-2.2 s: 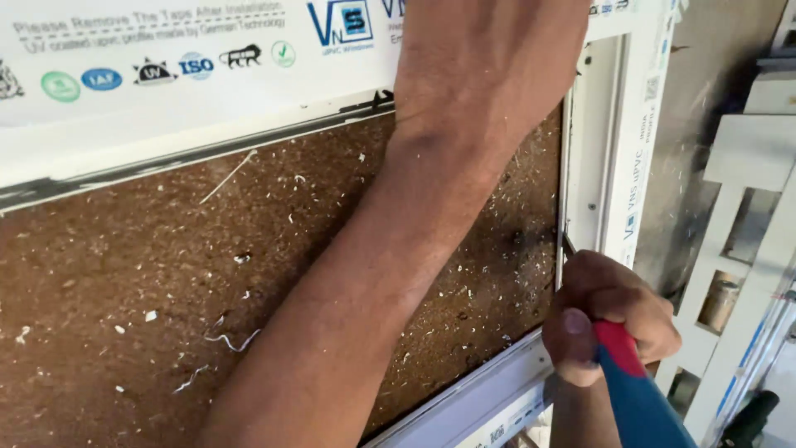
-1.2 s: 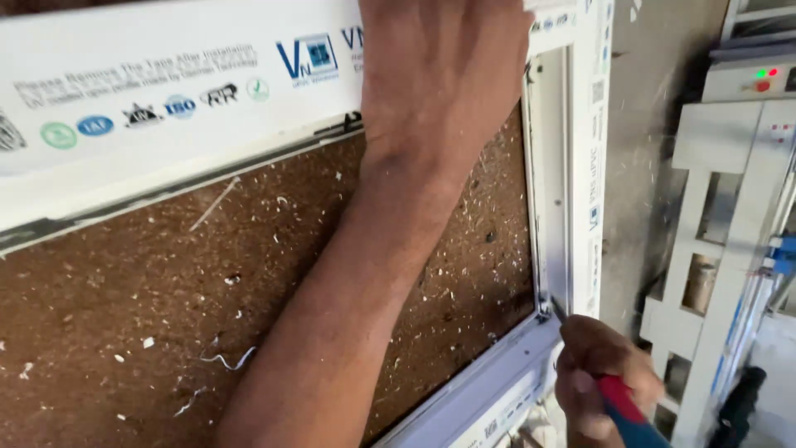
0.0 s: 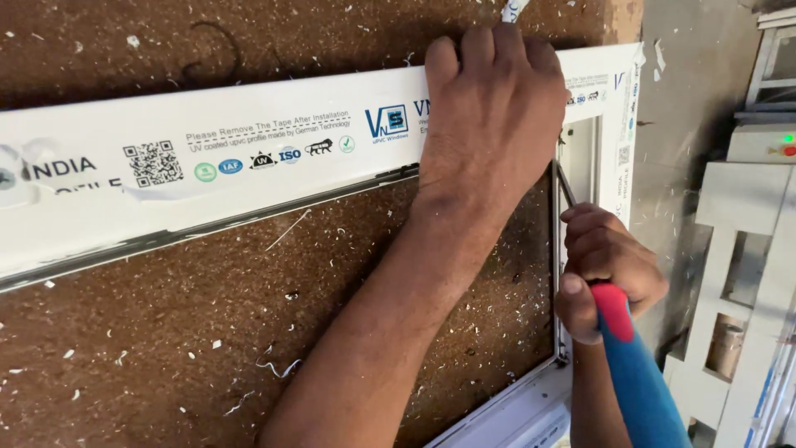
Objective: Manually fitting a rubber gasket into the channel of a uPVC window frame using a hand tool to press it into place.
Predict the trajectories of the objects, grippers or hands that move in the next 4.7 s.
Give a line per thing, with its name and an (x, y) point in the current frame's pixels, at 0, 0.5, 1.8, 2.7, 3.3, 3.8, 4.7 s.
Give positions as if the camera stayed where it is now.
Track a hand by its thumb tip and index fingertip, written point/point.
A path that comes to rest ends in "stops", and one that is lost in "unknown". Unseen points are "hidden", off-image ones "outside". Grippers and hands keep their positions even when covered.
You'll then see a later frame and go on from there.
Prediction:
chisel with blue and red handle: (611, 311) (610, 385) (723, 376) (716, 351) (655, 273) (635, 316) (624, 299)
left hand: (525, 82)/(512, 71) (555, 95)/(538, 78) (591, 269)/(584, 278) outside outside unknown
right hand: (566, 279)/(575, 278) (578, 349)/(586, 349) (725, 359)/(698, 337) (733, 327)/(687, 286) (670, 249)/(644, 242) (645, 295)/(621, 286) (644, 284)/(617, 272)

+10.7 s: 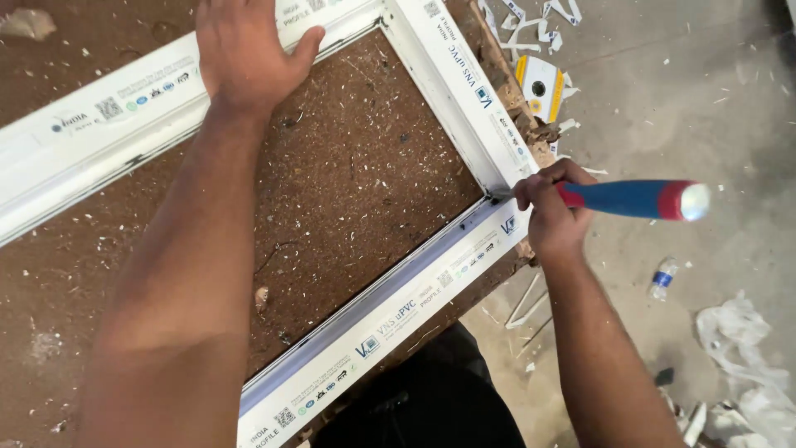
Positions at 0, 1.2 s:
chisel with blue and red handle: (578, 195) (504, 34)
right hand: (537, 182)/(544, 190) (491, 41)/(459, 50)

